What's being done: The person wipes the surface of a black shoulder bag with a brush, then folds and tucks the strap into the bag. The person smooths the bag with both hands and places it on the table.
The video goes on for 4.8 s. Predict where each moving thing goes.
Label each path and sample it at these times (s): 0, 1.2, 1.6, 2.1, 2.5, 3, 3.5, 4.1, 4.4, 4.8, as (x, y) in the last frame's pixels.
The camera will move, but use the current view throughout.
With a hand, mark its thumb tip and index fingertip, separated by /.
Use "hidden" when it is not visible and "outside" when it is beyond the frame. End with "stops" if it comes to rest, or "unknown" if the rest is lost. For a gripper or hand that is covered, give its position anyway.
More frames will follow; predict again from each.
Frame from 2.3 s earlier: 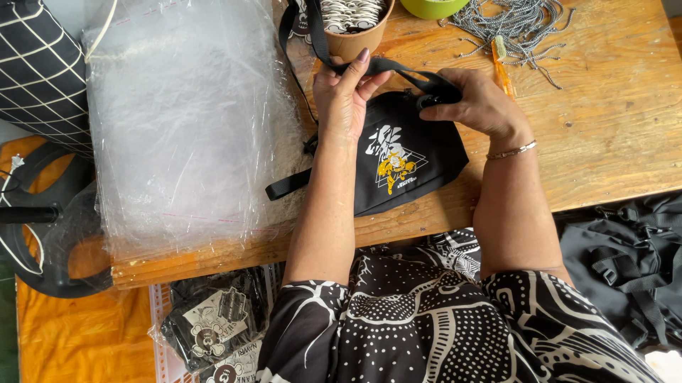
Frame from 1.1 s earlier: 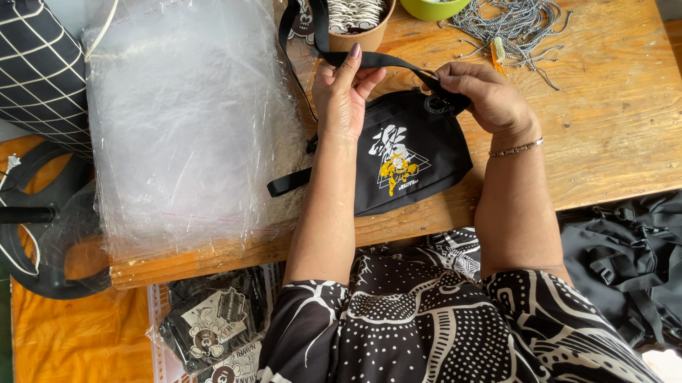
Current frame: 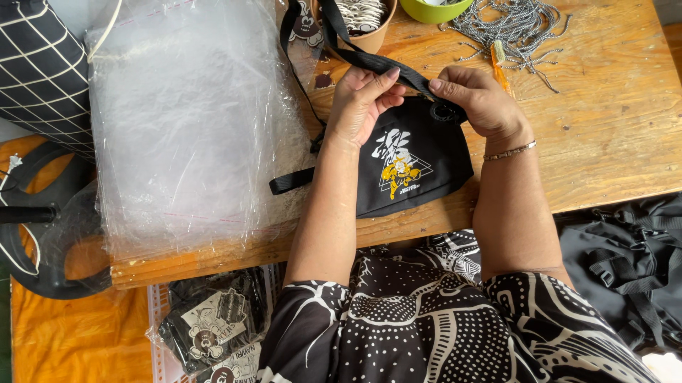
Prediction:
left hand: (396, 74)/(389, 70) (396, 69)/(385, 71) (377, 54)/(365, 69) (356, 51)/(359, 58) (395, 64)/(387, 67) (324, 55)/(344, 57) (317, 57)/(329, 61) (358, 64)/(357, 56) (378, 76)/(383, 70) (399, 99)/(405, 96)
right hand: (430, 84)/(441, 98) (422, 96)/(420, 87) (434, 102)/(428, 91) (459, 83)/(457, 77) (404, 98)/(403, 75) (427, 83)/(418, 74) (430, 87)/(432, 96) (447, 70)/(452, 88) (430, 66)/(437, 79) (421, 59)/(420, 58)

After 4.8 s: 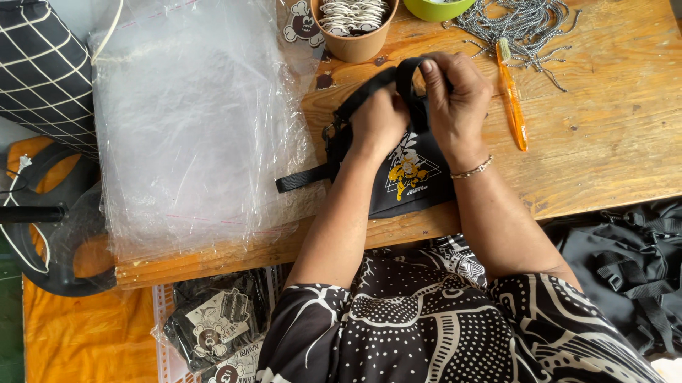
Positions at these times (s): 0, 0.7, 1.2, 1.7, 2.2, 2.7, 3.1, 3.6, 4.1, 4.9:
left hand: (402, 101)/(408, 97) (410, 115)/(414, 117) (408, 118)/(417, 116) (396, 102)/(414, 99) (397, 95)/(383, 74) (394, 89)/(382, 97) (379, 83)/(372, 86) (375, 96)/(376, 85) (364, 106)/(374, 100) (395, 102)/(374, 106)
right hand: (424, 62)/(422, 61) (386, 96)/(379, 66) (386, 87)/(385, 70) (401, 102)/(383, 74) (413, 97)/(391, 77) (407, 99)/(399, 67) (413, 89)/(447, 55) (419, 111)/(405, 82) (432, 101)/(438, 99) (422, 91)/(419, 84)

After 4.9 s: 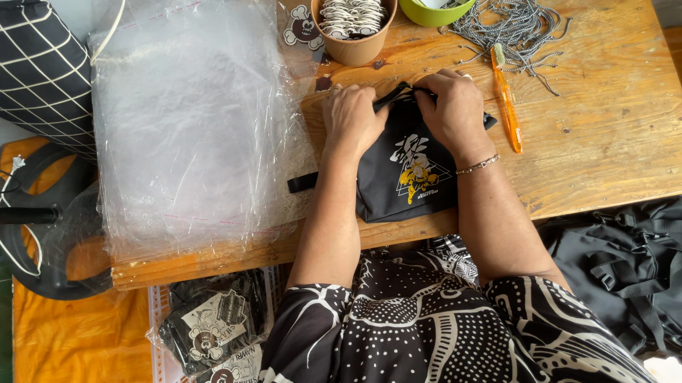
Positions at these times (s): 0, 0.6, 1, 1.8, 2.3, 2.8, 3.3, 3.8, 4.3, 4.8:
left hand: (393, 105)/(371, 108) (389, 106)/(377, 100) (393, 102)/(380, 100) (406, 75)/(397, 95) (418, 84)/(395, 93) (408, 77)/(387, 89) (407, 78)/(385, 90) (407, 81)/(385, 94) (402, 84)/(381, 96) (402, 85)/(383, 100)
right hand: (419, 93)/(416, 87) (454, 92)/(439, 82) (448, 76)/(438, 65) (456, 73)/(441, 57) (425, 90)/(429, 84) (411, 113)/(411, 91) (412, 97)/(414, 95) (408, 97)/(413, 97) (409, 106)/(403, 95) (419, 92)/(412, 85)

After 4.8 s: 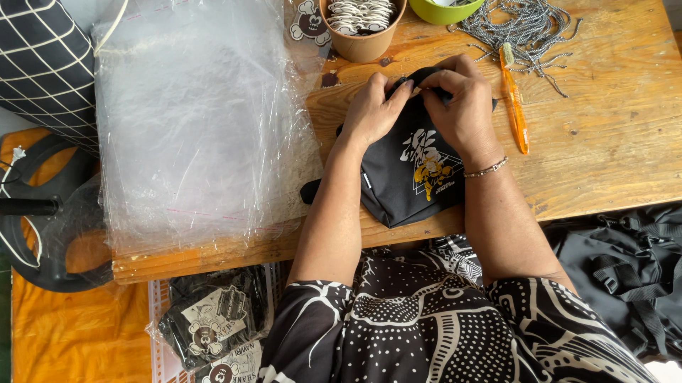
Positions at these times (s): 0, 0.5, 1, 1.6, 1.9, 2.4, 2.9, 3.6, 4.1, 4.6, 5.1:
left hand: (410, 83)/(391, 98) (421, 92)/(398, 97) (404, 101)/(396, 93) (411, 97)/(403, 84) (410, 96)/(399, 82) (408, 99)/(398, 79) (415, 90)/(406, 94) (420, 106)/(413, 91) (390, 145)/(367, 102) (363, 126)/(368, 95) (391, 119)/(379, 100)
right hand: (427, 90)/(421, 83) (426, 86)/(452, 62) (441, 93)/(440, 90) (431, 102)/(447, 84) (430, 92)/(434, 87) (432, 109)/(431, 87) (450, 92)/(447, 84) (430, 119)/(409, 77) (437, 100)/(416, 85) (448, 92)/(428, 82) (437, 98)/(420, 84)

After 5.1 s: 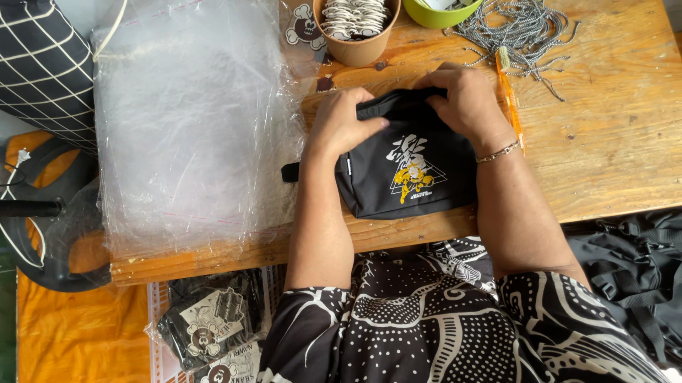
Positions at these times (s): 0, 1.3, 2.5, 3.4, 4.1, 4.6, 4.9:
left hand: (385, 124)/(374, 104) (404, 110)/(410, 87) (384, 79)/(386, 89) (396, 90)/(393, 101) (406, 97)/(401, 107) (403, 95)/(400, 98) (408, 96)/(399, 106)
right hand: (432, 102)/(414, 88) (447, 73)/(439, 61) (458, 90)/(444, 89) (454, 53)/(449, 43) (460, 50)/(457, 40) (444, 84)/(423, 60) (405, 119)/(399, 90)

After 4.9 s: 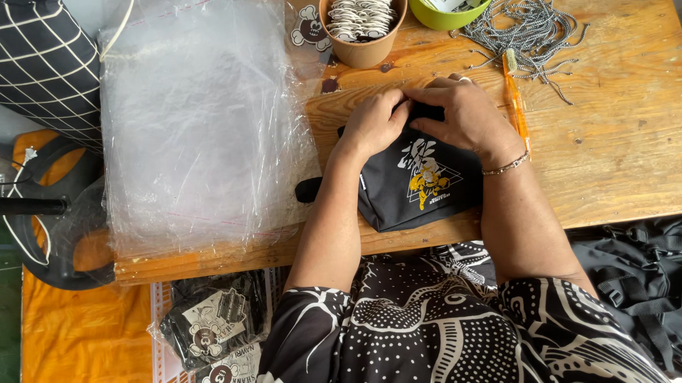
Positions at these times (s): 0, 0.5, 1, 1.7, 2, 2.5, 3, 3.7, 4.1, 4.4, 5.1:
black shoulder bag with yellow and white print: (425, 164) (425, 163) (428, 159) (432, 166) (429, 166) (417, 168) (414, 169) (407, 169) (409, 164) stops
left hand: (414, 100)/(404, 110) (422, 104)/(402, 82) (421, 141)/(415, 123) (423, 124)/(416, 119) (422, 123)/(416, 120) (411, 124)/(404, 117) (404, 121)/(396, 120) (395, 118)/(389, 116) (395, 113)/(388, 113) (409, 138)/(391, 121) (419, 143)/(392, 123)
right hand: (411, 123)/(405, 93) (423, 107)/(409, 88) (431, 105)/(416, 87) (428, 107)/(446, 114) (437, 109)/(431, 100) (422, 133)/(422, 113) (418, 128)/(420, 122) (413, 120)/(417, 121) (417, 118)/(430, 105) (417, 116)/(424, 110) (417, 126)/(423, 122)

